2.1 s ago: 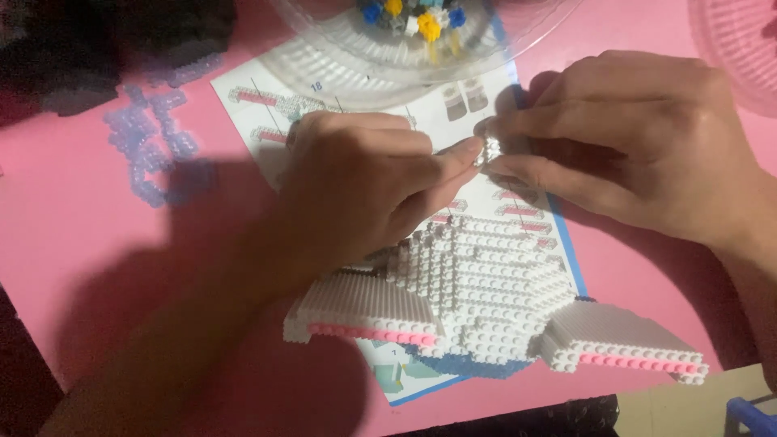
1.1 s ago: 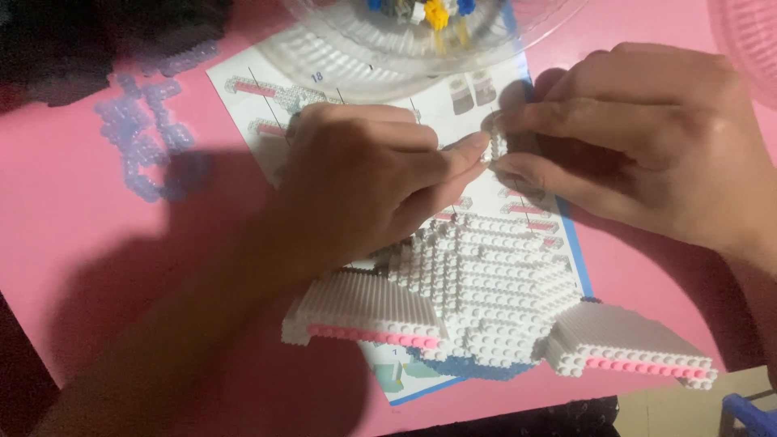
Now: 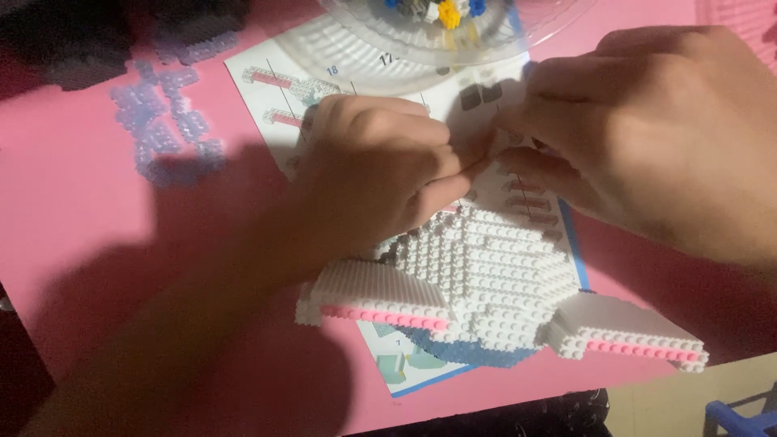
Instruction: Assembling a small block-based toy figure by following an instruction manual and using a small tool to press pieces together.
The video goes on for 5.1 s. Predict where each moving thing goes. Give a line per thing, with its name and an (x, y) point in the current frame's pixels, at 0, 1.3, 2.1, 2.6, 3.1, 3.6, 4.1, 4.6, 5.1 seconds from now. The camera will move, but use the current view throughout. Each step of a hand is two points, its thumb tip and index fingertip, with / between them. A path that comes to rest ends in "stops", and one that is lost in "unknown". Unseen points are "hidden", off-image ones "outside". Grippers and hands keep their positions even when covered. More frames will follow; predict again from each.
small black plastic hammer: hidden (628, 159) (595, 157) (589, 154) (746, 165) (771, 176) stops
small white block assembly: hidden (486, 147) (487, 144) (480, 144) (487, 142) (499, 137) (504, 138) (506, 143) (492, 153)
left hand: (457, 164)/(399, 187) (481, 145)/(441, 174) (481, 149)/(433, 175) (485, 147)/(435, 176) (475, 145)/(477, 156) (486, 136)/(452, 173) (485, 130)/(437, 171) (487, 150)/(447, 178) (475, 163)/(486, 152)
right hand: (492, 144)/(504, 127) (677, 193)/(654, 185) (668, 198)/(656, 179) (665, 213)/(637, 183) (773, 208)/outside (527, 125)/(519, 84) (528, 141)/(504, 109) (520, 147)/(499, 112) (515, 143)/(498, 120)

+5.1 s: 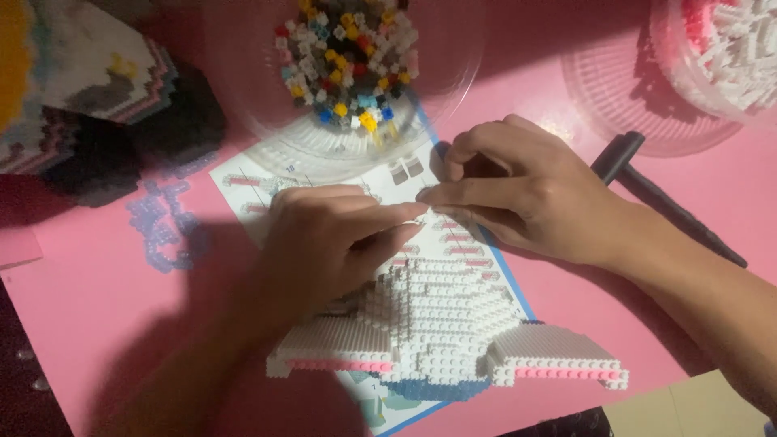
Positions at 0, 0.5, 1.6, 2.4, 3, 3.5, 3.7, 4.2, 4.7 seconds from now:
small white block assembly: (424, 216) (423, 207) (418, 202) (417, 211) (423, 205) (419, 202) (420, 199) (418, 204) (417, 207)
left hand: (412, 226)/(422, 215) (414, 225)/(417, 204) (412, 212)/(414, 196) (412, 208)/(399, 227) (410, 216)/(420, 200) (414, 216)/(420, 195) (412, 214)/(419, 189) (414, 219)/(420, 197) (404, 202)/(393, 227)
right hand: (439, 207)/(422, 192) (439, 209)/(432, 191) (438, 210)/(440, 187) outside outside (770, 12)/outside (742, 29)/(741, 15) (735, 10)/outside (722, 14)/outside

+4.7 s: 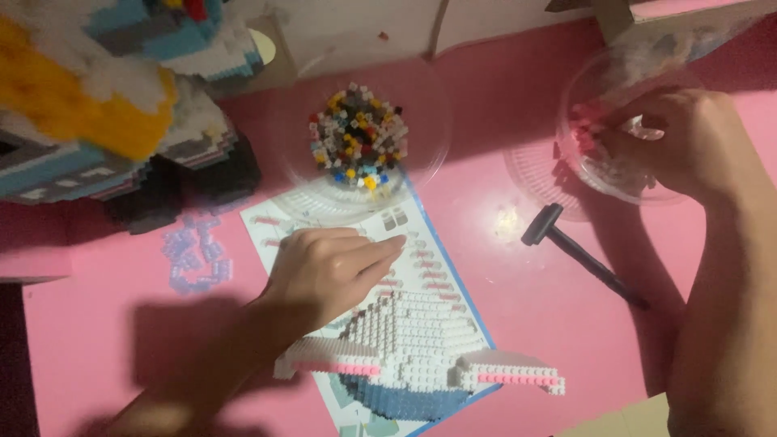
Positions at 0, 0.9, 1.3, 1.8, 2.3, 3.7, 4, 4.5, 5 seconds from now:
small white block assembly: (402, 248) (404, 256) (409, 257) (410, 261) (404, 255) stops
left hand: (392, 244)/(382, 263) (402, 259)/(395, 258) (399, 258)/(400, 258) (402, 265)/(401, 264) (403, 264)/(394, 254) (400, 250)/(395, 255) (403, 255)/(398, 248) (407, 254)/(384, 265) (404, 249)/(373, 276)
right hand: (601, 136)/(603, 124) (422, 283)/(409, 244) (438, 261)/(430, 247) (428, 276)/(415, 248) (435, 270)/(418, 251) (421, 264)/(408, 231) (420, 263)/(409, 233) (419, 264)/(412, 235) (418, 260)/(414, 238)

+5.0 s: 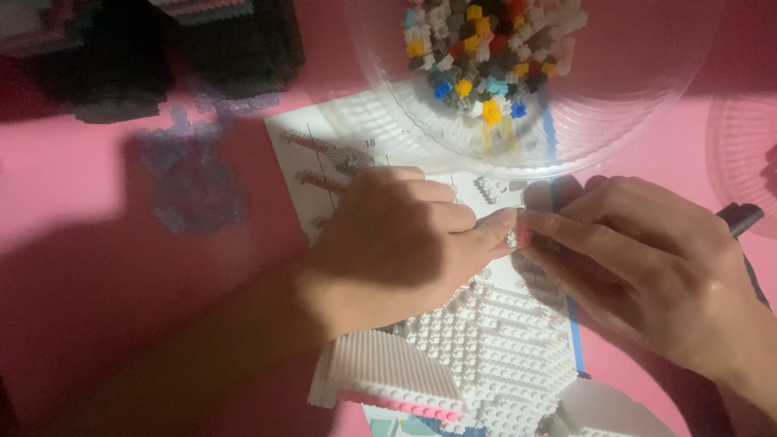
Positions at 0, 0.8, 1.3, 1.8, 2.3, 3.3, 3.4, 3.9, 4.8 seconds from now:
small white block assembly: (514, 237) hidden hidden (507, 243) (506, 248) stops
small pink brick: (524, 237) hidden hidden (519, 244) (518, 251) stops
left hand: (510, 229)/(448, 251) (462, 246)/(423, 256) (480, 251)/(424, 261) (503, 260)/(490, 236) (504, 251)/(492, 240) (511, 263)/(493, 248) (510, 257)/(487, 251) (511, 252)/(456, 251) (501, 256)/(448, 260)
right hand: (528, 250)/(535, 220) (541, 275)/(508, 253) (520, 270)/(504, 256) (523, 281)/(519, 227) (519, 292)/(530, 236) (512, 273)/(518, 228) (514, 272)/(519, 228) (513, 275)/(520, 226) (517, 263)/(522, 228)

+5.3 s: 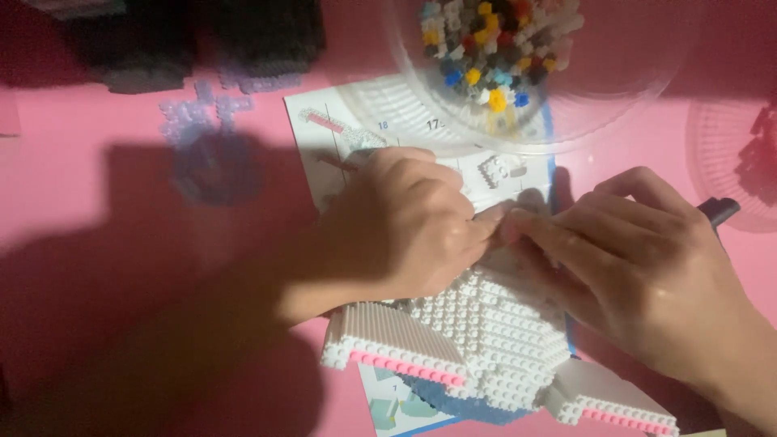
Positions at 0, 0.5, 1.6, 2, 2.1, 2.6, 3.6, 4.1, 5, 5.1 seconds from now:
small black plastic hammer: (721, 212) (721, 212) (721, 212) (721, 212) (721, 212) (721, 212) (723, 257) (724, 276) (603, 251) (600, 243)
left hand: (507, 221)/(439, 251) (433, 227)/(415, 256) (500, 225)/(426, 254) (502, 228)/(431, 255) (499, 229)/(429, 257) (476, 229)/(425, 260) (506, 236)/(465, 240) (505, 231)/(455, 244) (503, 236)/(460, 238) (504, 241)/(462, 237)
right hand: (501, 246)/(529, 228) (518, 249)/(549, 255) (512, 243)/(547, 269) (509, 239)/(530, 272) (506, 238)/(535, 274) (503, 232)/(534, 272) (511, 237)/(566, 270) (712, 311)/(686, 302) (682, 270)/(655, 265) (690, 270)/(661, 263)

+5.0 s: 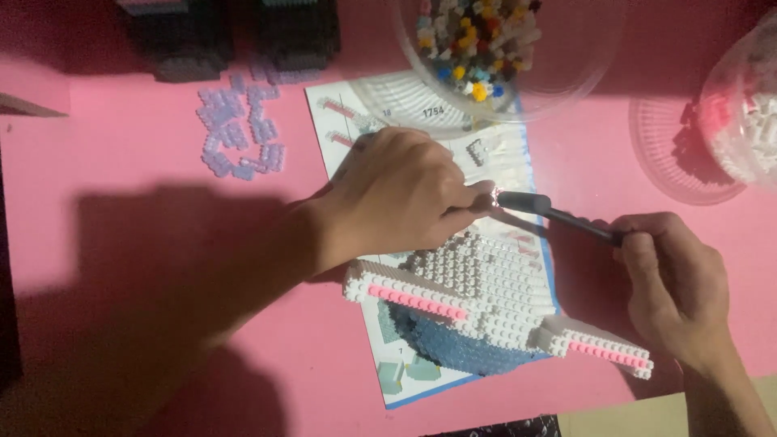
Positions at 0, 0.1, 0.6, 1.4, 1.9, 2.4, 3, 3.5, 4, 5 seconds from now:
small black plastic hammer: (573, 221) (570, 215) (582, 216) (569, 219) (691, 255) stops
small white block assembly: (495, 198) (496, 203) (495, 199) (494, 195) (496, 186) (504, 185) (510, 183) (514, 186) (516, 189) (509, 191)
small pink brick: (498, 199) (498, 199) (499, 200) (502, 192) (504, 187) (510, 186) (516, 185) (520, 189) (521, 191) (514, 194)
left hand: (489, 197)/(452, 209) (490, 202)/(453, 208) (492, 201)/(454, 215) (494, 196)/(477, 204) (487, 185)/(478, 195) (492, 187)/(491, 185) (497, 186)/(507, 179) (498, 188)/(510, 183) (497, 191)/(511, 182) (503, 200)/(510, 176)
right hand: (639, 232)/(618, 233) (646, 233)/(623, 231) (660, 238)/(636, 233) (645, 245)/(618, 242) (722, 275)/(731, 288) (773, 111)/outside (772, 108)/(769, 101) outside outside (744, 129)/(749, 131)

